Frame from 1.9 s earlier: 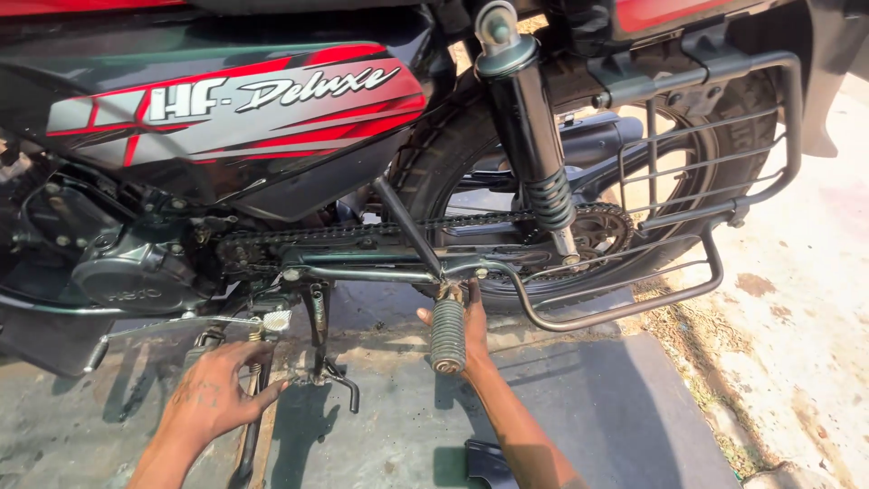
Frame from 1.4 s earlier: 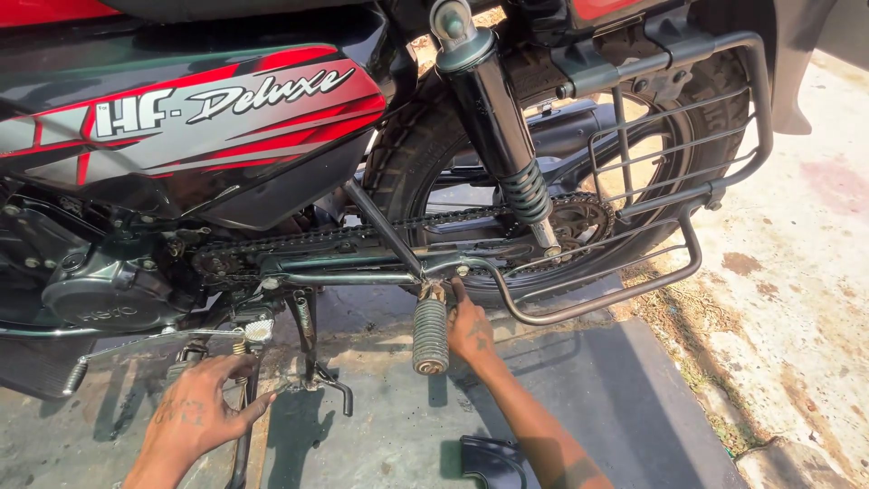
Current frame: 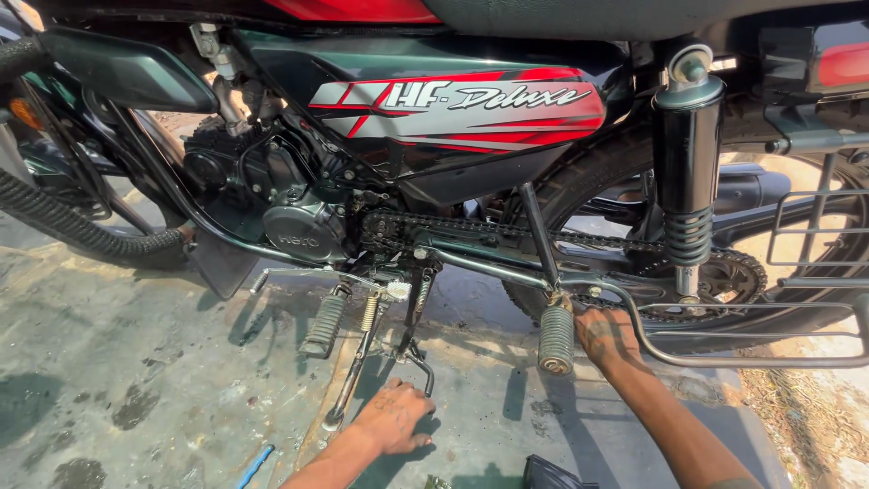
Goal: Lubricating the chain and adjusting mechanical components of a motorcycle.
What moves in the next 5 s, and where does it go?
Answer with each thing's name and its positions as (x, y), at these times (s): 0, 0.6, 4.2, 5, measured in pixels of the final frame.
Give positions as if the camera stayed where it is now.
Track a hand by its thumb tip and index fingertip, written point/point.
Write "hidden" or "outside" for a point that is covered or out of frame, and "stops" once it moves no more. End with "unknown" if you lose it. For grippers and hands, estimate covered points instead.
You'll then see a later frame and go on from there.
left hand: (423, 444)/(427, 410) (422, 478)/(432, 443) outside/(434, 469) outside/(465, 415)
right hand: (583, 327)/(582, 330) (542, 332)/(569, 298) (530, 373)/(534, 371) outside/(454, 487)

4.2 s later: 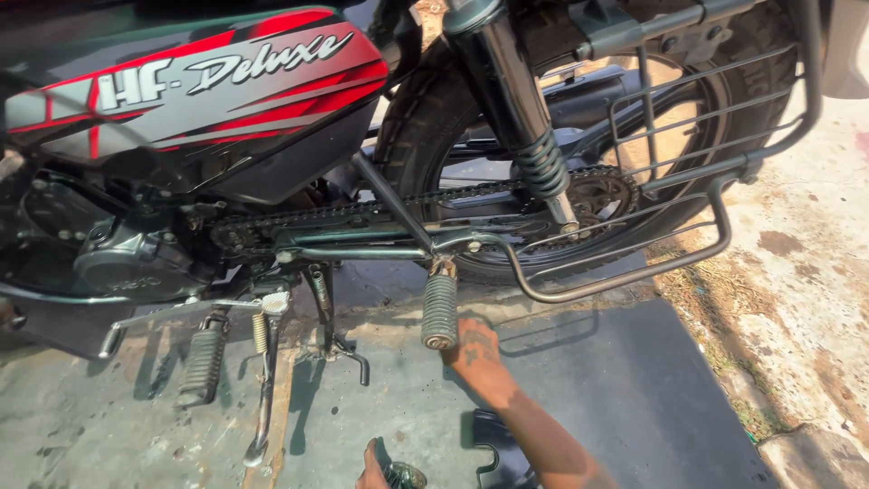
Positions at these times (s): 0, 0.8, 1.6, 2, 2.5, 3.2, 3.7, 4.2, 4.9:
open packet of green grease: (401, 474) (374, 476) (379, 478) (375, 475) (347, 488) outside outside outside hidden
black motorcycle rear wheel: (577, 156) (577, 156) (577, 156) (577, 156) (577, 156) (577, 156) (577, 156) (577, 156) (570, 172)
left hand: outside/(385, 458) outside/(383, 408) outside/(389, 417) outside/(381, 424) outside/(355, 428) outside/(380, 456) outside/(377, 457) (381, 475)/(367, 421) (406, 266)/(396, 259)
right hand: (448, 338)/(452, 335) outside/(390, 482) outside outside (416, 424)/(424, 390) (394, 295)/(427, 258) (387, 295)/(434, 253) (361, 309)/(410, 260) (399, 307)/(418, 307)

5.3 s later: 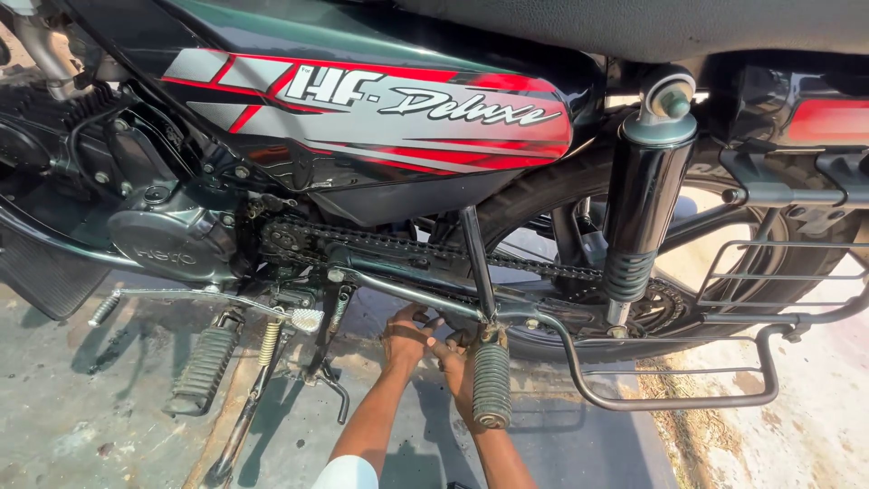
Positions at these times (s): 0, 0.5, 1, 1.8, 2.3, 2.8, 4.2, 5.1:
left hand: (440, 323)/(426, 312) (391, 364)/(378, 346) (373, 424)/(368, 399) (376, 486)/(375, 464) (363, 486)/(363, 464) (364, 488)/(364, 467) outside/(335, 485) outside/(337, 488)
right hand: (431, 341)/(451, 347) (420, 350)/(459, 311) (471, 349)/(500, 316) (426, 349)/(454, 318) (488, 345)/(524, 317) (490, 341)/(503, 318) (459, 343)/(465, 305) (398, 332)/(447, 292)

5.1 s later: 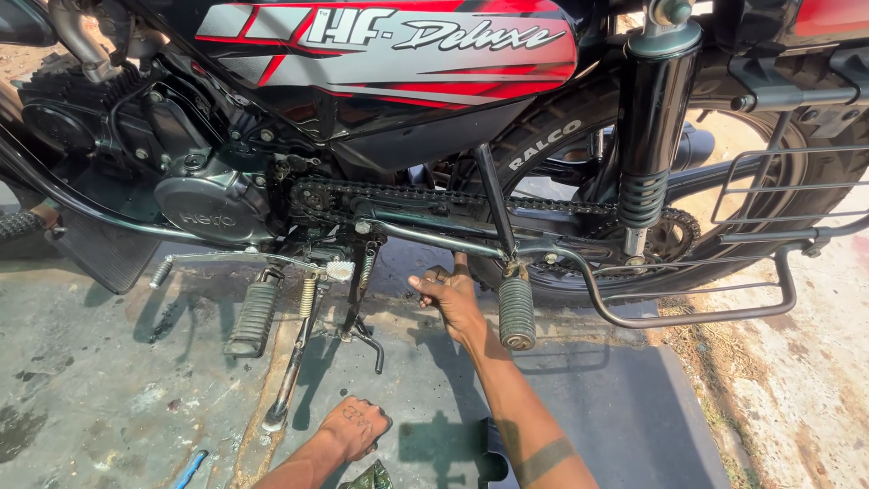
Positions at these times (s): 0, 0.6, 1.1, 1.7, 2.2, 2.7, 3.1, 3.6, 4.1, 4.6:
open packet of green grease: (369, 480) (369, 480) (369, 480) (369, 480) (369, 480) (369, 480) (369, 480) (369, 480) (369, 480) outside
black motorcycle rear wheel: (645, 193) (645, 193) (645, 193) (590, 173) (635, 194) (625, 189) stops
right hand: (415, 283)/(459, 245) (454, 299)/(466, 258) (431, 279)/(441, 248) (473, 293)/(477, 271) (459, 289)/(456, 294) (512, 296)/(529, 263) (504, 298)/(536, 269) (504, 315)/(532, 264) (525, 327)/(531, 282) (446, 431)/(452, 378)

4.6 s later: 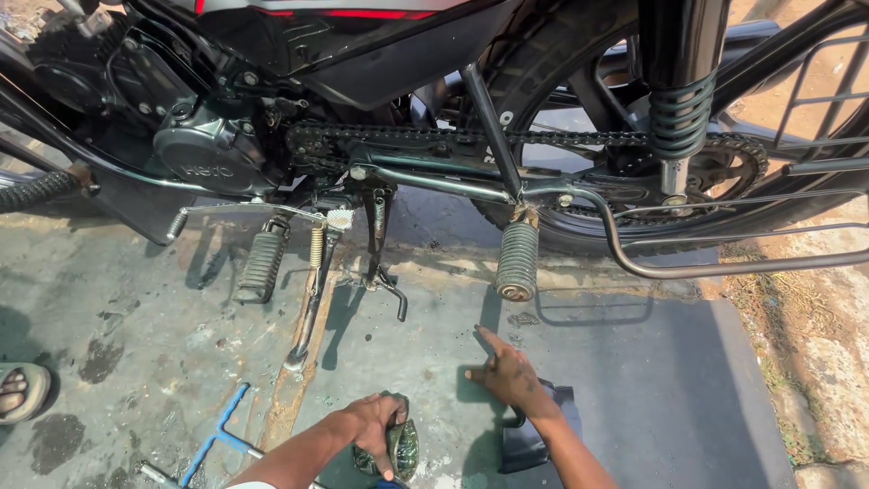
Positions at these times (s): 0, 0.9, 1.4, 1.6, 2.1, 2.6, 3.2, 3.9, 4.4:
open packet of green grease: (396, 446) (437, 342) (450, 336) (454, 337) (452, 342) (413, 348) (409, 364) (416, 376) (411, 383)
left hand: (384, 475)/(398, 417) (422, 371)/(448, 334) (428, 360)/(460, 323) (432, 366)/(463, 325) (437, 376)/(458, 328) (396, 375)/(415, 331) (399, 383)/(414, 335) (395, 401)/(423, 349) (389, 406)/(415, 364)
right hand: (470, 377)/(480, 327) (447, 407)/(430, 367) (449, 384)/(436, 356) (449, 378)/(444, 358) (453, 386)/(453, 360) (492, 274)/(502, 256) (501, 220)/(539, 199) (453, 229)/(495, 196) (447, 241)/(518, 200)

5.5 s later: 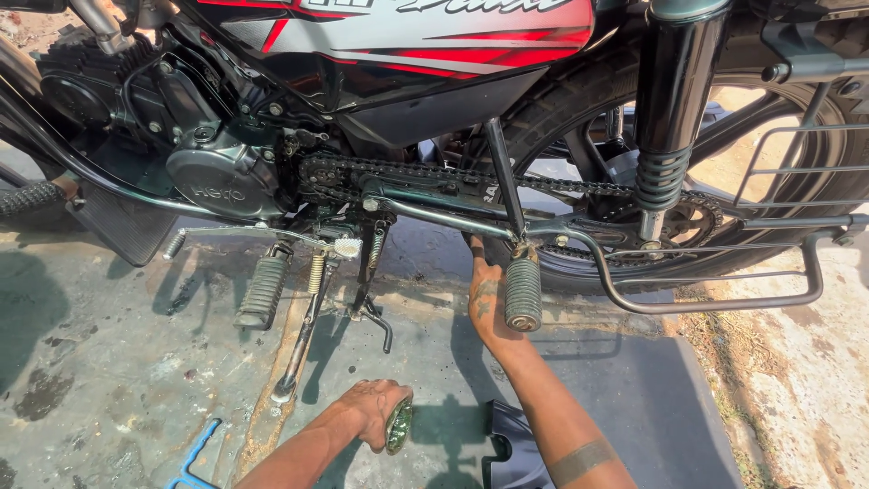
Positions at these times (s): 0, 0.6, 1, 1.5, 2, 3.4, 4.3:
right hand: (484, 279)/(483, 235) (450, 282)/(452, 223) (503, 268)/(504, 253) (438, 262)/(472, 224) (480, 276)/(485, 228) (452, 275)/(490, 234) (475, 275)/(496, 272)

